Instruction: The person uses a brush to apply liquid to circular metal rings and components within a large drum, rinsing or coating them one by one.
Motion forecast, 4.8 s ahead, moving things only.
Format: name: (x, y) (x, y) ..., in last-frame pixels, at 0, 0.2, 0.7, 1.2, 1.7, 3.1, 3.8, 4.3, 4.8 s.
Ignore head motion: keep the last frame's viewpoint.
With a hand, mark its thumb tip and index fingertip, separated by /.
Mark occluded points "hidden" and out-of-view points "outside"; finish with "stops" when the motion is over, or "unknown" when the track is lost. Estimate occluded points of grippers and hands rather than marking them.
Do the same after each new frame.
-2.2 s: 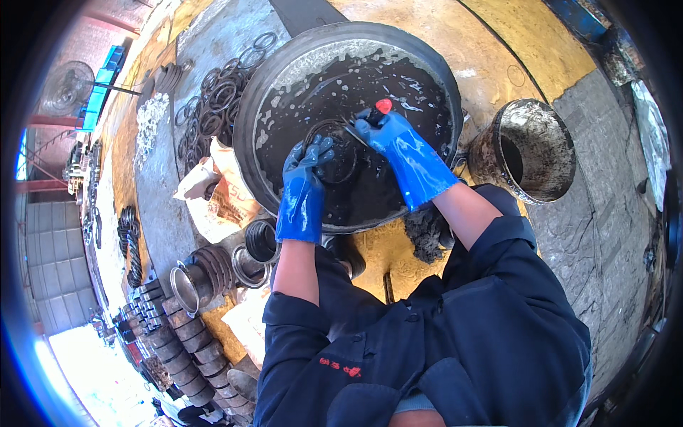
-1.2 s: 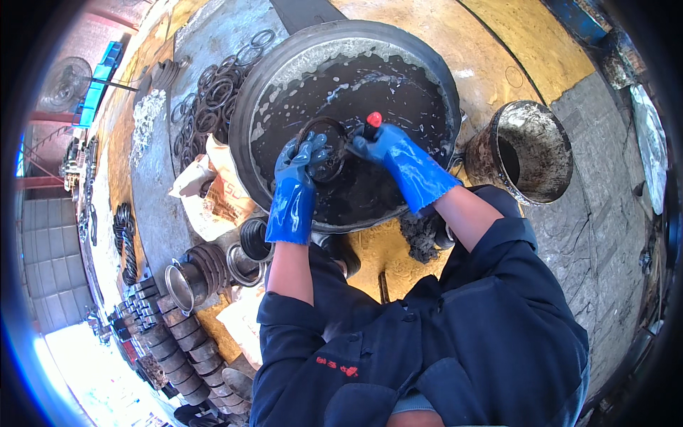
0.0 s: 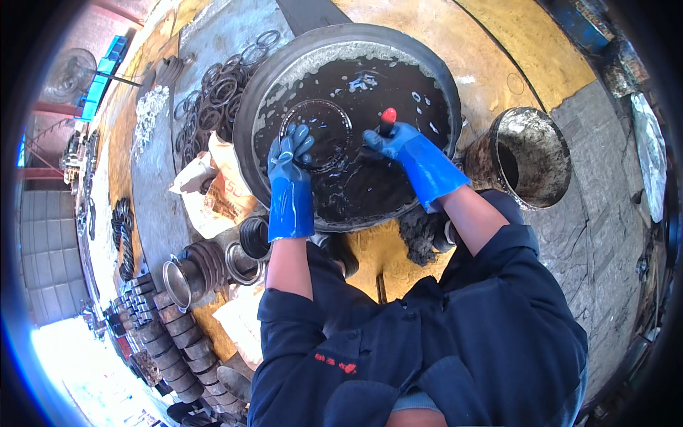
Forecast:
brush with red-tipped black handle: (383, 130) (379, 131) (369, 144) (358, 128) (364, 121) (373, 133) (385, 127) (367, 117) (373, 136)
dark metal ring: (316, 136) (329, 132) (346, 154) (331, 160) (319, 150) (322, 135) (326, 162) (321, 151) (312, 148)
left hand: (286, 139)/(292, 127) (297, 136)/(305, 123) (346, 162)/(344, 149) (318, 154)/(318, 141) (306, 145)/(306, 136) (297, 140)/(298, 127) (318, 153)/(320, 145) (305, 143)/(306, 134) (303, 143)/(300, 134)
right hand: (364, 139)/(373, 139) (358, 141)/(359, 142) (368, 151)/(365, 139) (348, 133)/(341, 124) (353, 128)/(349, 121) (356, 138)/(359, 141) (371, 133)/(377, 125) (353, 123)/(351, 121) (362, 142)/(367, 144)

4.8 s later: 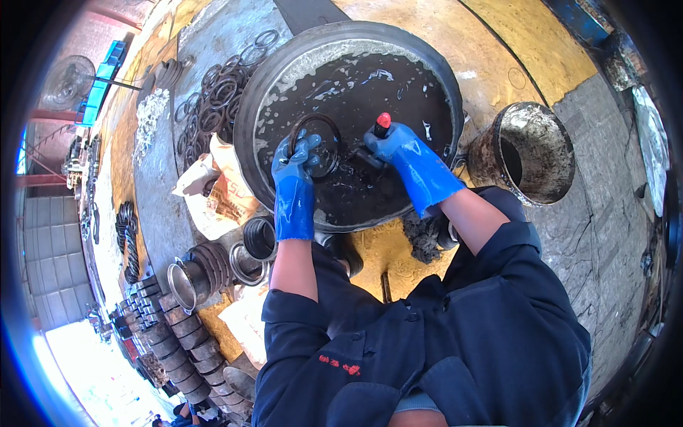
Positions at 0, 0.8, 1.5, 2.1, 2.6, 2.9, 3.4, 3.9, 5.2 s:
brush with red-tipped black handle: (378, 133) (358, 143) (357, 149) (394, 118) (376, 115) (374, 143) (361, 150) (381, 107) (348, 136)
dark metal ring: (316, 146) (332, 146) (319, 144) (332, 154) (326, 149) (321, 144) (320, 142) (332, 148) (345, 159)
left hand: (307, 142)/(303, 132) (324, 144)/(324, 133) (304, 139)/(304, 132) (316, 143)/(321, 138) (310, 142)/(315, 135) (308, 140)/(310, 132) (308, 138)/(310, 131) (309, 132)/(331, 130) (391, 172)/(382, 165)
right hand: (366, 140)/(372, 142) (347, 153)/(346, 148) (349, 150)/(347, 149) (376, 119)/(377, 115) (364, 120)/(366, 120) (363, 145)/(366, 147) (349, 155)/(347, 152) (373, 112)/(371, 102) (345, 139)/(339, 128)

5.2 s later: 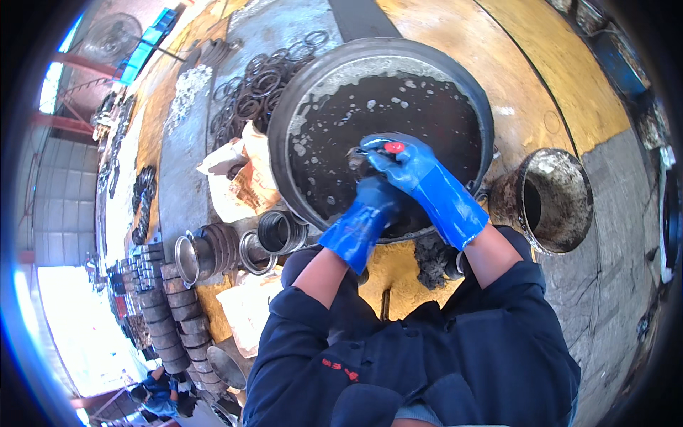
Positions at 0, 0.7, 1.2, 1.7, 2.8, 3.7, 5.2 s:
brush with red-tipped black handle: (378, 152) (441, 110) (467, 114) (485, 116) (463, 117) (379, 149) (428, 138)
large rusty metal ring: hidden hidden hidden hidden (393, 114) (375, 164) (373, 155)
left hand: (412, 194)/(404, 186) (309, 113)/(306, 94) (363, 130)/(351, 122) (369, 97)/(354, 92) (367, 117)/(372, 110) (359, 163)/(368, 158) (358, 156)/(357, 148)
right hand: (374, 154)/(370, 142) (432, 107)/(430, 103) (455, 110)/(455, 105) (471, 107)/(470, 102) (456, 111)/(455, 109) (371, 145)/(365, 135) (414, 139)/(421, 141)

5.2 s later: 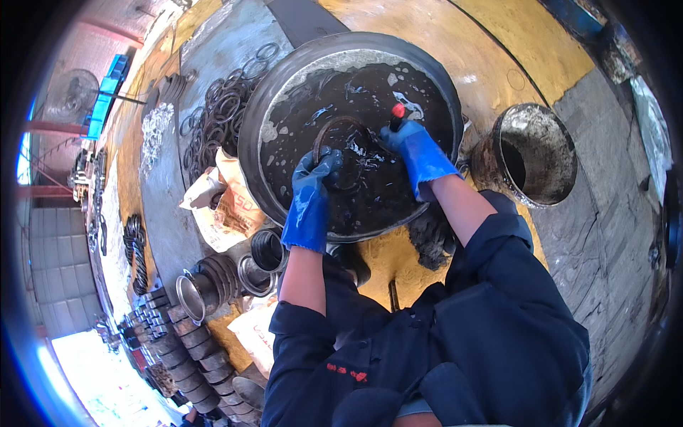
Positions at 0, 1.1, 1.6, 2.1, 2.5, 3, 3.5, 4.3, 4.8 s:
brush with red-tipped black handle: (395, 124) (398, 196) (386, 101) (392, 145) (394, 142) (348, 138) (335, 144) (347, 133) (375, 153)
large rusty metal ring: (344, 153) (328, 162) (336, 158) (324, 142) (325, 160) (335, 169) (334, 172) (335, 168) (323, 156)
left hand: (329, 158)/(327, 150) (330, 163)/(338, 153) (301, 148)/(315, 144) (286, 146)/(298, 136) (309, 152)/(314, 147) (326, 160)/(328, 152) (315, 159)/(313, 150) (312, 156)/(314, 147) (308, 152)/(306, 140)
right hand: (381, 127)/(389, 128) (384, 188)/(383, 185) (379, 96)/(377, 99) (396, 137)/(390, 137) (383, 143)/(390, 140) (340, 143)/(337, 133) (328, 145)/(322, 132) (340, 137)/(334, 124) (362, 161)/(365, 161)

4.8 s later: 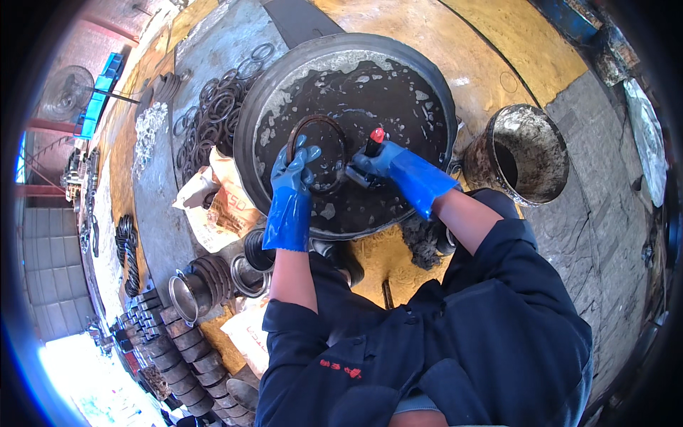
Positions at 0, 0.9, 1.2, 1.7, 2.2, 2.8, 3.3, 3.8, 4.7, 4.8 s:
brush with red-tipped black handle: (369, 153) (356, 159) (383, 141) (367, 124) (379, 132) (376, 139) (391, 122) (347, 129) (349, 130) (353, 129)
large rusty metal ring: (318, 155) (322, 152) (322, 158) (331, 159) (308, 148) (331, 146) (331, 163) stops
left hand: (303, 151)/(302, 139) (311, 153)/(310, 142) (305, 152)/(305, 143) (313, 153)/(314, 143) (288, 152)/(289, 141) (311, 156)/(290, 136) (319, 155)/(318, 148) (316, 153)/(317, 146) (307, 154)/(307, 145) (307, 154)/(306, 144)
right hand: (356, 161)/(359, 161) (349, 162)/(347, 165) (373, 146)/(381, 139) (356, 126)/(356, 121) (363, 134)/(365, 140) (365, 145)/(367, 135) (371, 131)/(371, 124) (348, 132)/(345, 122) (347, 138)/(339, 123) (351, 136)/(345, 122)

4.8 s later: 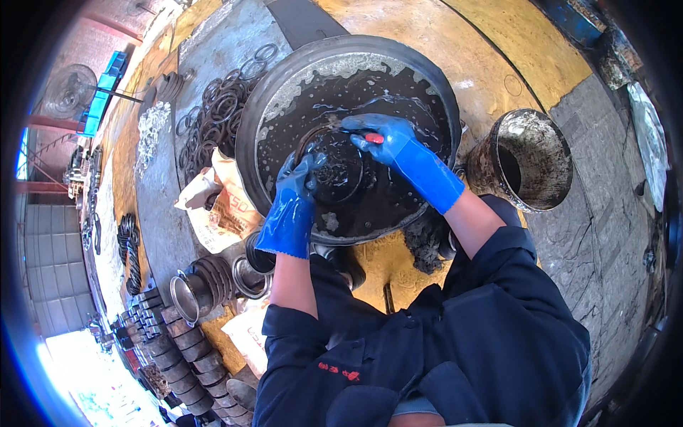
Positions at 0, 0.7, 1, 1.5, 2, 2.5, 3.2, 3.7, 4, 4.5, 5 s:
brush with red-tipped black handle: (357, 132) (380, 140) (352, 138) (373, 157) (369, 147) (388, 136) (379, 143) (346, 154) (371, 128) (371, 146) (377, 144)
large rusty metal ring: (330, 163) (319, 163) (333, 168) (328, 155) (332, 156) (328, 139) (352, 153) (336, 174) (327, 163) (319, 157) (324, 156)
left hand: (311, 156)/(310, 146) (304, 157)/(303, 146) (314, 156)/(312, 147) (313, 153)/(310, 142) (325, 154)/(324, 142) (283, 154)/(290, 138) (340, 166)/(336, 150) (321, 160)/(318, 147) (312, 157)/(310, 147) (304, 153)/(301, 142) (314, 152)/(312, 142)
right hand: (355, 139)/(349, 124) (368, 150)/(370, 140) (348, 143)/(339, 127) (359, 162)/(358, 162) (356, 160)/(356, 156) (365, 140)/(367, 143) (375, 147)/(371, 137) (339, 156)/(333, 141) (357, 136)/(357, 124) (358, 156)/(360, 155) (360, 152)/(360, 142)

